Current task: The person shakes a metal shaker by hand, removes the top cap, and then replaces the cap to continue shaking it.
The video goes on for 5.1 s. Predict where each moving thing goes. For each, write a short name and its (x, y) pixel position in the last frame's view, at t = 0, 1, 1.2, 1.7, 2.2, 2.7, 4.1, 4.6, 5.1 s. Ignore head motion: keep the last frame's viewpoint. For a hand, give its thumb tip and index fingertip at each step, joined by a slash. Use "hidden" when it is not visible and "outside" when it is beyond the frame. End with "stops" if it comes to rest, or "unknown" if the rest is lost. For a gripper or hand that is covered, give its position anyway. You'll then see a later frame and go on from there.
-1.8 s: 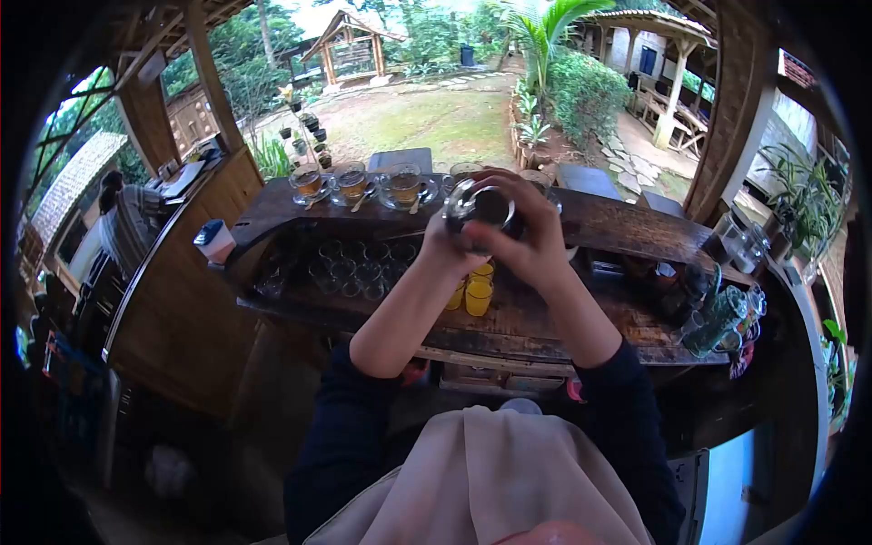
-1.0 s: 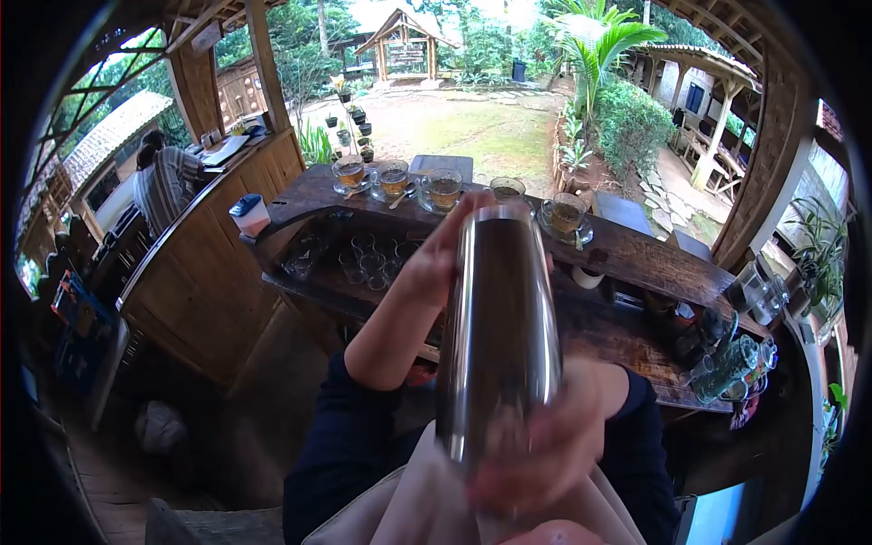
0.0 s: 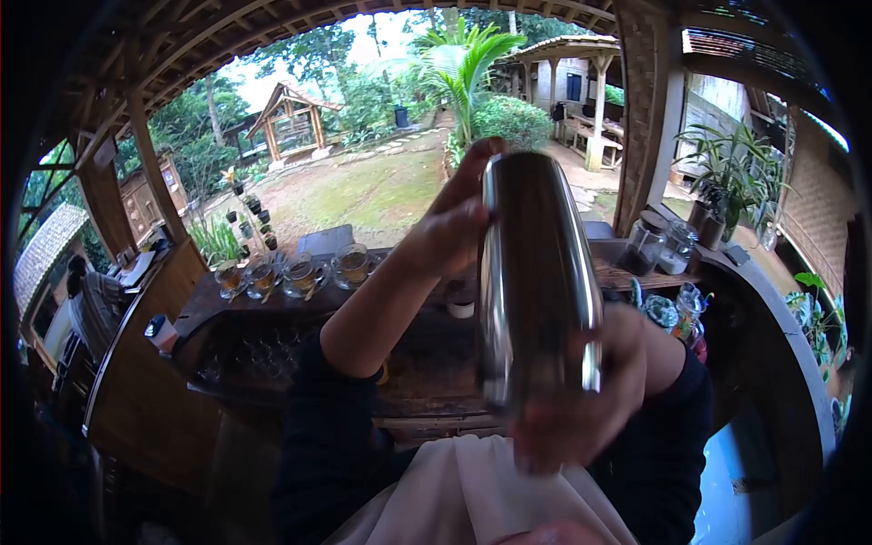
stainless steel cocktail shaker: (540, 289) (745, 227) (743, 207) (712, 224) (664, 263) (557, 298) (244, 371) (254, 413) (308, 408)
left hand: (492, 183)/(524, 151) (723, 162)/(743, 181) (713, 172)/(728, 178) (685, 175)/(710, 177) (630, 189)/(665, 202) (502, 226)/(529, 213) (223, 327)/(249, 311) (208, 385)/(231, 358) (248, 401)/(263, 361)
right hand: (518, 382)/(531, 404) (741, 277)/(752, 256) (754, 227)/(770, 194) (722, 273)/(732, 243) (666, 309)/(676, 304) (575, 372)/(576, 376) (244, 424)/(222, 403) (279, 465)/(248, 448) (345, 454)/(334, 464)

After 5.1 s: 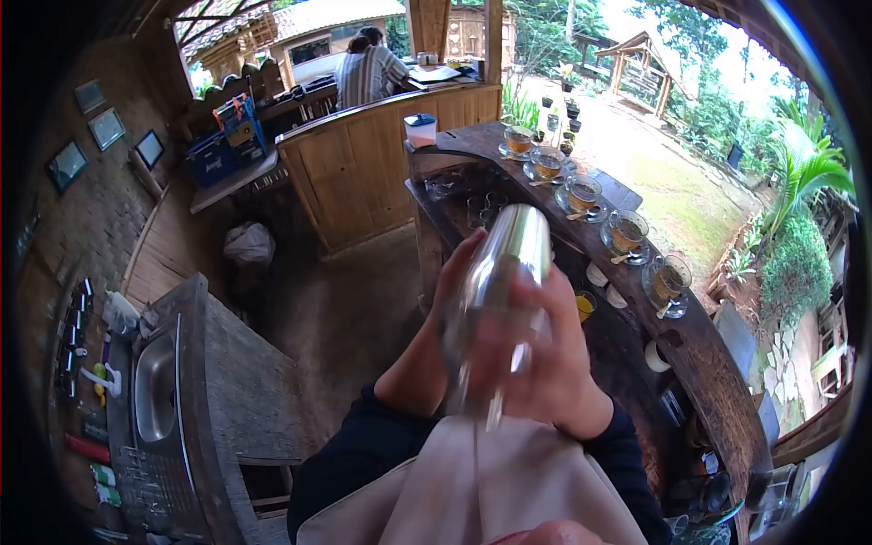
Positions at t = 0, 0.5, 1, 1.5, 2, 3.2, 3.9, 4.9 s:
stainless steel cocktail shaker: (500, 300) (583, 275) (706, 344) (777, 512) hidden hidden (566, 307) (575, 325)
left hand: (455, 240)/(502, 226) (584, 220)/(626, 240) (716, 284)/(737, 325) unknown
right hand: (482, 366)/(469, 367) (550, 321)/(556, 302) (667, 405)/(694, 391) unknown

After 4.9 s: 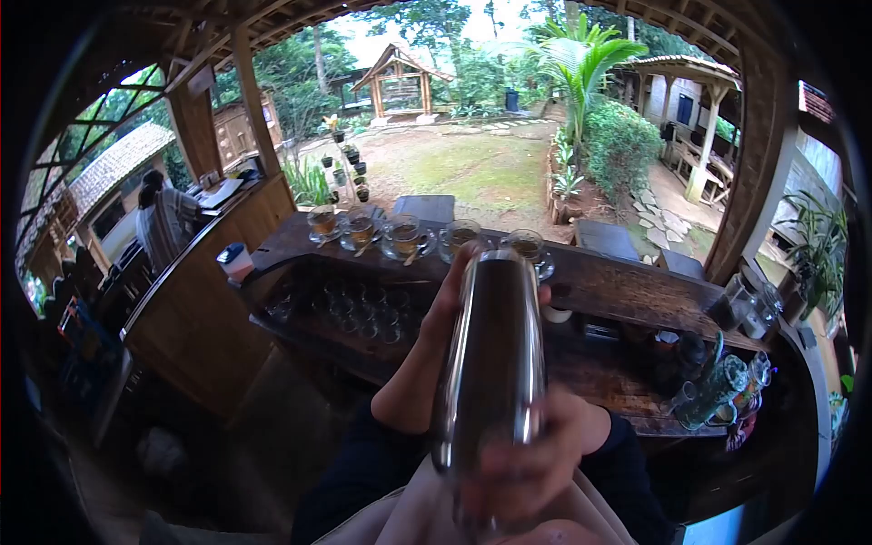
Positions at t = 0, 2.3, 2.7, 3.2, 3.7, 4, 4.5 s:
stainless steel cocktail shaker: (490, 375) (809, 300) (811, 300) (737, 290) (600, 280) (577, 356) (451, 365)
left hand: (462, 266)/(511, 253) (794, 271)/(799, 268) (802, 248)/(806, 251) (728, 244)/(749, 254) (575, 234)/(605, 234) (540, 270)/(572, 242) (389, 289)/(438, 242)
right hand: (480, 440)/(472, 458) (819, 321)/(836, 307) (807, 325)/(827, 309) (737, 330)/(756, 294) (617, 326)/(622, 290) (565, 365)/(569, 318) (438, 399)/(450, 381)

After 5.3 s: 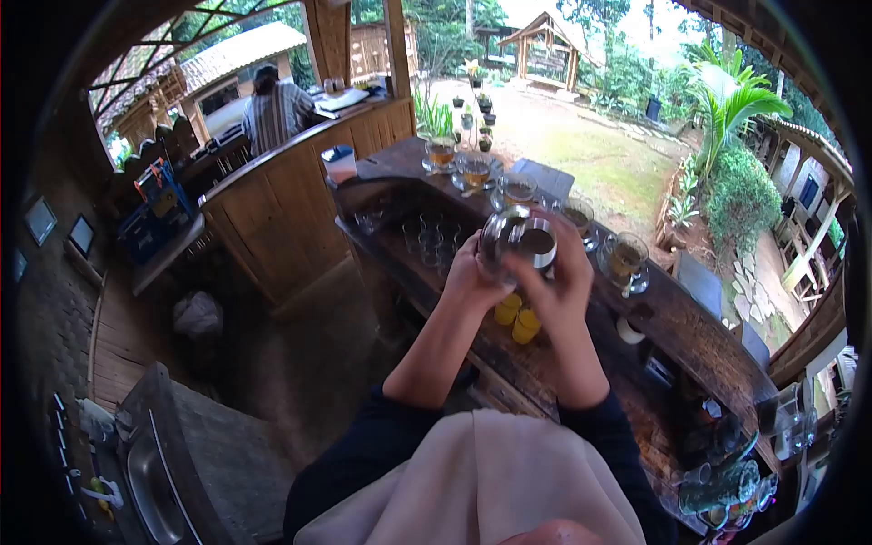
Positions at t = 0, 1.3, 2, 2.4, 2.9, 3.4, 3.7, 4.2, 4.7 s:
stainless steel cocktail shaker: (514, 243) (629, 371) (758, 296) (812, 382) hidden hidden hidden hidden (704, 447)
left hand: (479, 229)/(503, 225) (605, 233)/(663, 245) (743, 260)/(763, 283) (816, 283)/(828, 292) unknown
right hand: (509, 268)/(530, 228) (588, 444)/(587, 466) (743, 324)/(783, 302) (803, 397)/(832, 399) unknown

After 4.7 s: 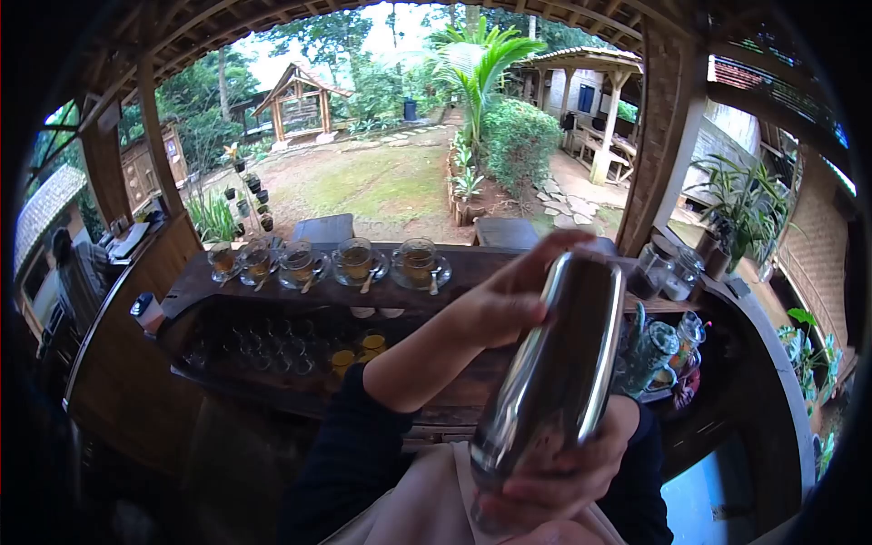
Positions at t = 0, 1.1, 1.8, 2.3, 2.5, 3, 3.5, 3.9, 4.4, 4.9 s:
stainless steel cocktail shaker: (550, 379) (313, 369) (449, 292) (628, 250) (726, 299) (800, 329) (780, 341) (735, 327) (496, 367) (291, 382)
left hand: (553, 262)/(591, 227) (271, 285)/(325, 275) (405, 297)/(426, 293) (570, 242)/(588, 239) (693, 228)/(705, 229) (787, 237)/(791, 228) (786, 266)/(792, 244) (735, 245)/(740, 234) (484, 263)/(522, 249) (279, 289)/(318, 269)
right hand: (507, 455)/(510, 496) (310, 443)/(297, 439) (466, 304)/(467, 274) (655, 262)/(657, 241) (725, 342)/(752, 334) (780, 381)/(819, 365) (772, 339)/(799, 337) (705, 378)/(733, 374) (467, 448)/(473, 444) (282, 458)/(256, 469)

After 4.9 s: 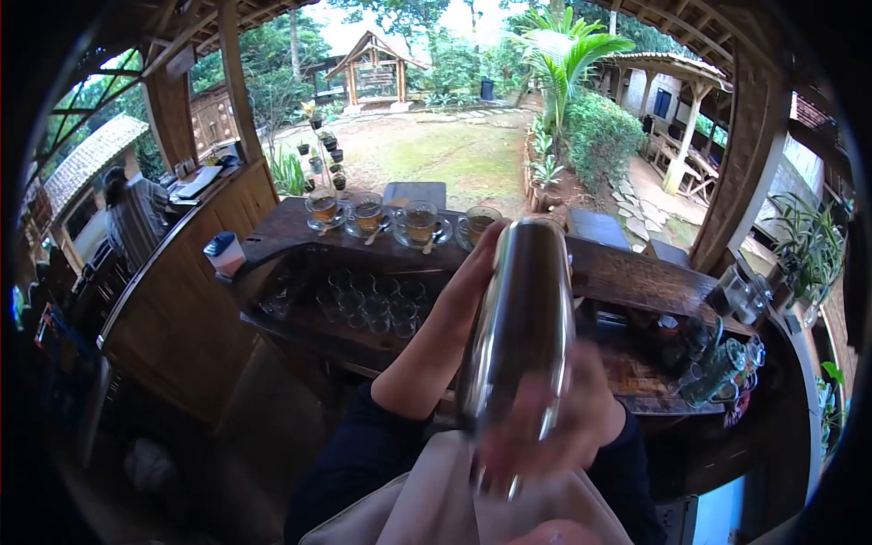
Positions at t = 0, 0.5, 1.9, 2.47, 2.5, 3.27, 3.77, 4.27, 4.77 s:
stainless steel cocktail shaker: (518, 347) (518, 340) (804, 293) (828, 337) (828, 357) (782, 285) (598, 286) (466, 323) (437, 340)
left hand: (490, 245)/(528, 232) (486, 245)/(544, 252) (786, 244)/(789, 247) (828, 281)/(826, 278) (838, 298)/(836, 286) (764, 256)/(777, 267) (570, 266)/(595, 268) (448, 292)/(480, 293) (408, 309)/(451, 299)
right hand: (495, 433)/(491, 450) (507, 425)/(501, 435) (812, 304)/(825, 287) (810, 371)/(834, 373) (797, 393)/(821, 408) (784, 300)/(805, 293) (609, 335)/(622, 298) (461, 358)/(471, 323) (434, 384)/(423, 367)

